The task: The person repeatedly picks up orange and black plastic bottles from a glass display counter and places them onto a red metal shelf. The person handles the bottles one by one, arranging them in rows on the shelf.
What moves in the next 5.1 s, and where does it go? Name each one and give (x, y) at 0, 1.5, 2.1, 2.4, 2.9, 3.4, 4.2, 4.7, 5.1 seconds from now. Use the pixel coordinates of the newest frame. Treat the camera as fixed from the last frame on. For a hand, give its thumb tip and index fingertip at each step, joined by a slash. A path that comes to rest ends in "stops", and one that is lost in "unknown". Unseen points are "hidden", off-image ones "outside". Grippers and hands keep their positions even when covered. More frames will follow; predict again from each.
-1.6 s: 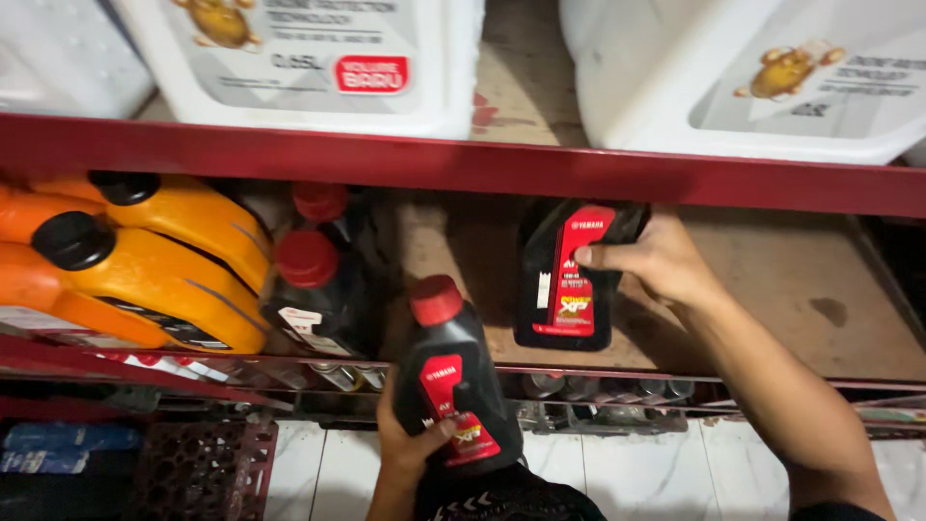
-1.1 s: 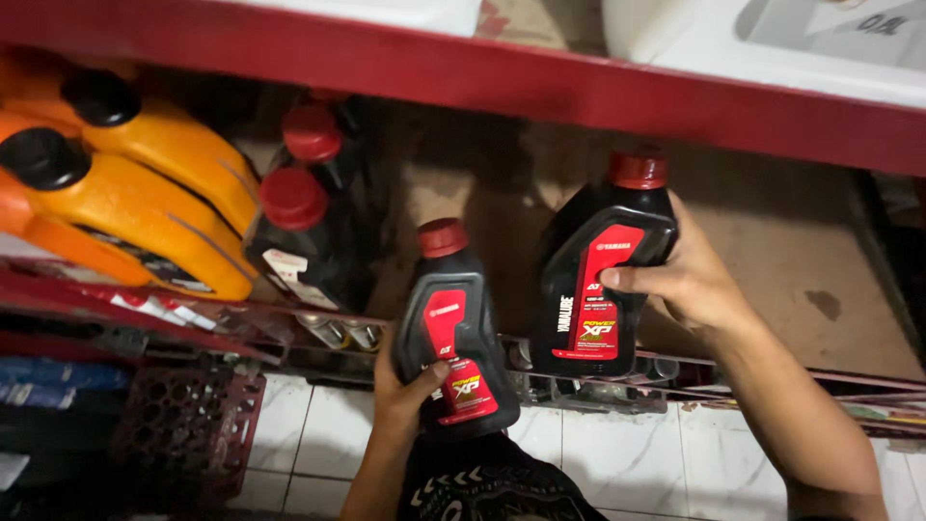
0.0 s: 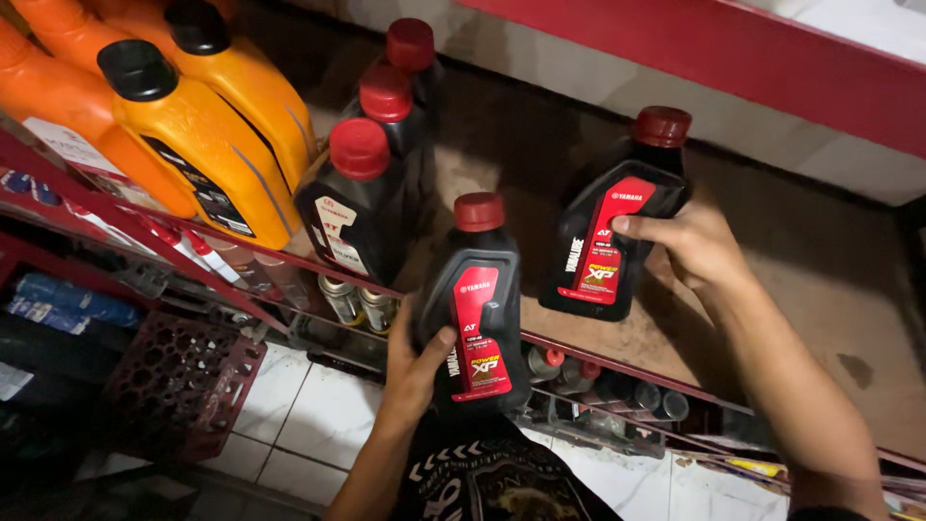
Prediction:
black Yamalube oil bottle with red cap: (613, 224) (651, 347) (702, 336) (694, 323) (583, 157) (554, 119) hidden hidden (573, 346)
black Yamalube oil bottle with red cap: (475, 316) (499, 389) (444, 369) (444, 347) (410, 365) (265, 410) (390, 371) (389, 359) (373, 362)
left hand: (450, 328)/(434, 288) (517, 426)/(454, 365) (435, 418)/(393, 351) (431, 386)/(409, 332) (384, 393)/(380, 344) (355, 445)/(344, 390) (369, 411)/(362, 354) (371, 399)/(360, 338) (362, 395)/(360, 360)
right hand: (623, 228)/(623, 184) (700, 406)/(722, 285) (799, 325)/(772, 291) (772, 298)/(759, 284) (622, 120)/(638, 102) (604, 94)/(620, 78) (568, 148)/(577, 128) (573, 196)/(579, 171) (655, 326)/(666, 290)

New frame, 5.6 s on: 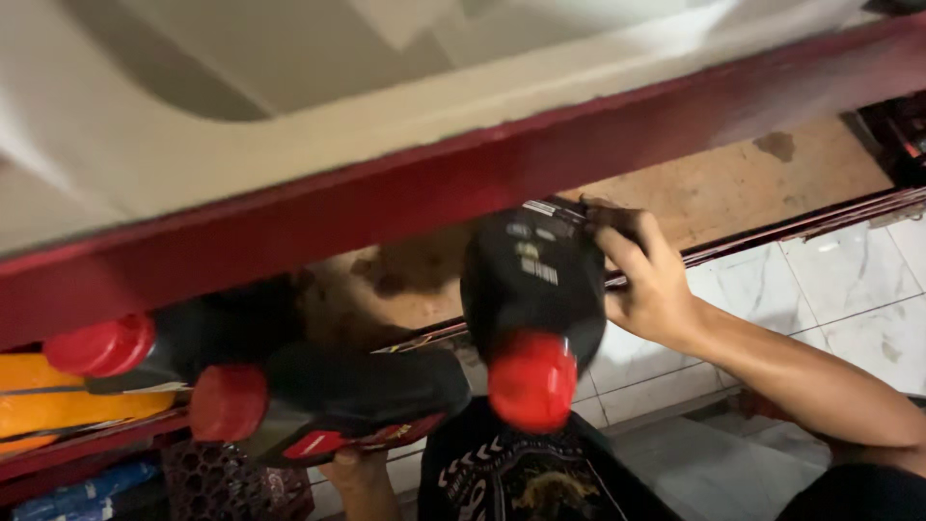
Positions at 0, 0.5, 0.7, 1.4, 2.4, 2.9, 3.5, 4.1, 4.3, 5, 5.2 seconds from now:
black Yamalube oil bottle with red cap: (532, 297) (585, 254) (590, 248) (569, 210) (607, 204) (607, 204) (607, 204) (607, 204) (607, 204) (598, 211) (611, 202)
black Yamalube oil bottle with red cap: (344, 405) (360, 414) (351, 415) (357, 421) (359, 421) (341, 430) (330, 436) (375, 255) (390, 207) (405, 234) (405, 234)
left hand: (347, 455)/(331, 390) (352, 466)/(329, 411) (350, 465)/(326, 411) (354, 468)/(320, 420) (357, 459)/(318, 412) (355, 462)/(313, 416) (358, 436)/(308, 392) (389, 320)/(284, 277) (405, 253)/(332, 205) (537, 219)/(505, 169) (567, 197)/(548, 152)
right hand: (577, 276)/(594, 231) (559, 269)/(584, 215) (557, 266)/(592, 203) (536, 277)/(582, 199) (714, 349)/(717, 339) (593, 428)/(591, 418) (619, 399)/(613, 394) (595, 362)/(588, 349) (623, 369)/(611, 340) (567, 283)/(612, 222) (584, 294)/(629, 212)

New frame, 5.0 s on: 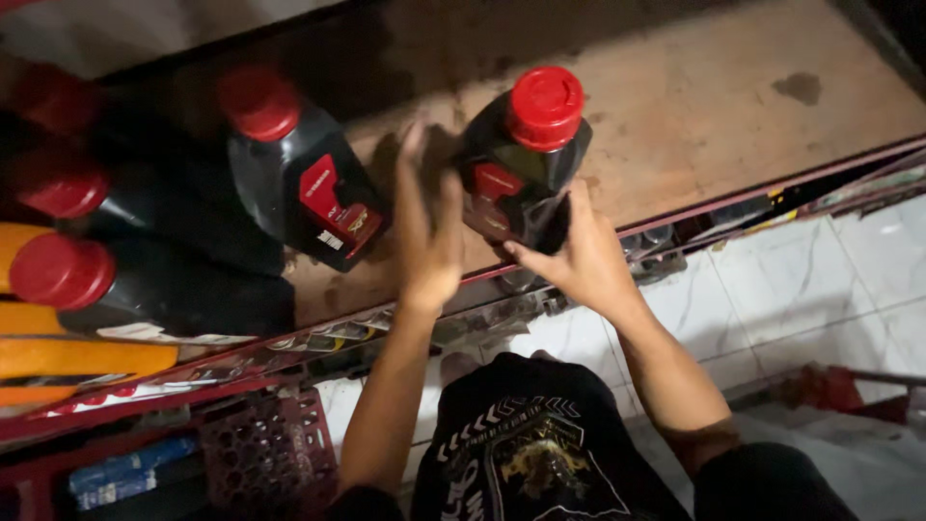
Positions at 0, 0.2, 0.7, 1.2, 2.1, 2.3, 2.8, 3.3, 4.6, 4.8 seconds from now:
black Yamalube oil bottle with red cap: (521, 166) (527, 153) (529, 240) (544, 299) (549, 341) (551, 347) (559, 361) (599, 352) (489, 319) (453, 311)
left hand: (452, 180)/(420, 135) (482, 155)/(470, 114) (480, 232)/(491, 192) (480, 288)/(467, 243) (478, 339)/(474, 276) (487, 360)/(483, 284) (478, 336)/(493, 294) (526, 335)/(539, 277) (467, 340)/(447, 270) (431, 327)/(414, 255)
right hand: (508, 246)/(549, 178) (521, 255)/(560, 164) (554, 365)/(570, 255) (561, 333)/(591, 227) (805, 225)/(769, 237) (801, 222)/(757, 226) (810, 165)/(762, 124) (778, 162)/(735, 121) (567, 330)/(563, 230) (542, 326)/(533, 217)

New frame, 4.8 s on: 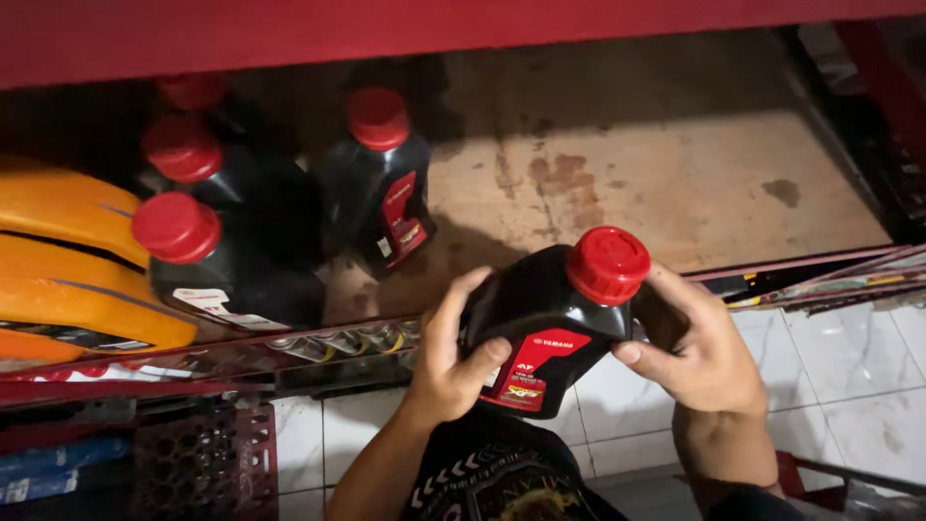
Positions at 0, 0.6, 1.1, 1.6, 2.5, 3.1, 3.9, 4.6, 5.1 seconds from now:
black Yamalube oil bottle with red cap: (550, 327) (554, 216) (546, 209) (550, 216) hidden hidden hidden hidden hidden
black Yamalube oil bottle with red cap: (380, 191) (380, 191) (380, 191) (367, 209) (437, 267) (430, 254) (394, 222) (381, 203) (384, 169)
left hand: (509, 341)/(490, 274) (526, 232)/(495, 172) (517, 227)/(483, 174) (404, 250)/(309, 217) (391, 303)/(375, 242) (396, 290)/(364, 233) (382, 270)/(332, 221) (355, 251)/(327, 216) (370, 261)/(325, 225)
right hand: (617, 356)/(615, 258) (576, 260)/(580, 183) (563, 261)/(567, 163) (574, 194)/(585, 138) (444, 17)/outside (426, 81)/(429, 65) (451, 110)/(447, 96) (413, 259)/(414, 171) (418, 173)/(415, 140)

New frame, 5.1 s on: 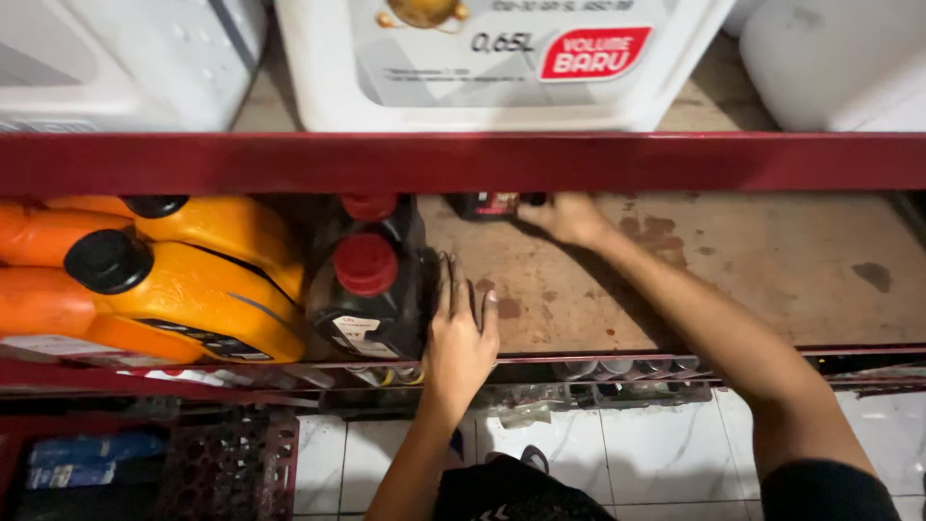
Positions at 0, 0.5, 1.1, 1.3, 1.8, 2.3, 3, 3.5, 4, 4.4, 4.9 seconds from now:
black Yamalube oil bottle with red cap: (495, 204) hidden hidden hidden (496, 124) (496, 124) (496, 124) (496, 124) hidden hidden hidden
left hand: (491, 293)/(453, 253) (483, 293)/(455, 257) (496, 290)/(483, 260) (495, 289)/(486, 262) (470, 408)/(436, 398) (454, 472)/(422, 484) (397, 487)/(371, 496) outside outside outside outside
right hand: (523, 211)/(524, 180) (528, 160)/(534, 143) (597, 306)/(570, 269) (638, 375)/(604, 341) (757, 363)/(810, 321) (817, 332)/(888, 330) (654, 390)/(672, 373) (496, 432)/(488, 412) (373, 520)/(361, 514) outside outside

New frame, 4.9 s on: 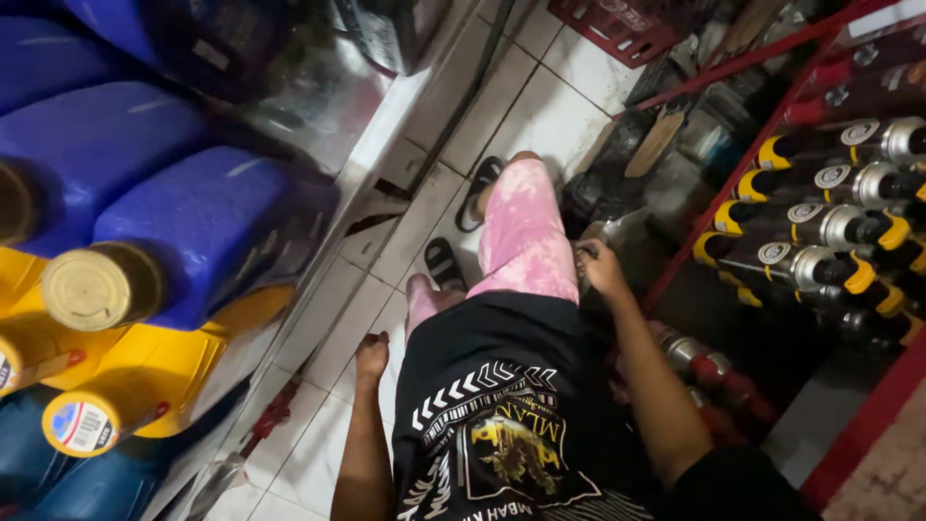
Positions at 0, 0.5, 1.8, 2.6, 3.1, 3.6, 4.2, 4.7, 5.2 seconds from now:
black Yamalube oil bottle with red cap: hidden hidden hidden outside (635, 184) (800, 413) outside outside outside
left hand: (386, 324)/(383, 332) (395, 324)/(391, 332) (387, 352)/(390, 366) (552, 341)/(541, 324) (632, 344)/(546, 286) (808, 402)/(790, 348) outside outside outside
right hand: (574, 244)/(570, 239) (582, 216)/(590, 203) (561, 202)/(561, 195) (439, 15)/outside (637, 193)/(658, 107) (854, 416)/(838, 360) outside outside outside

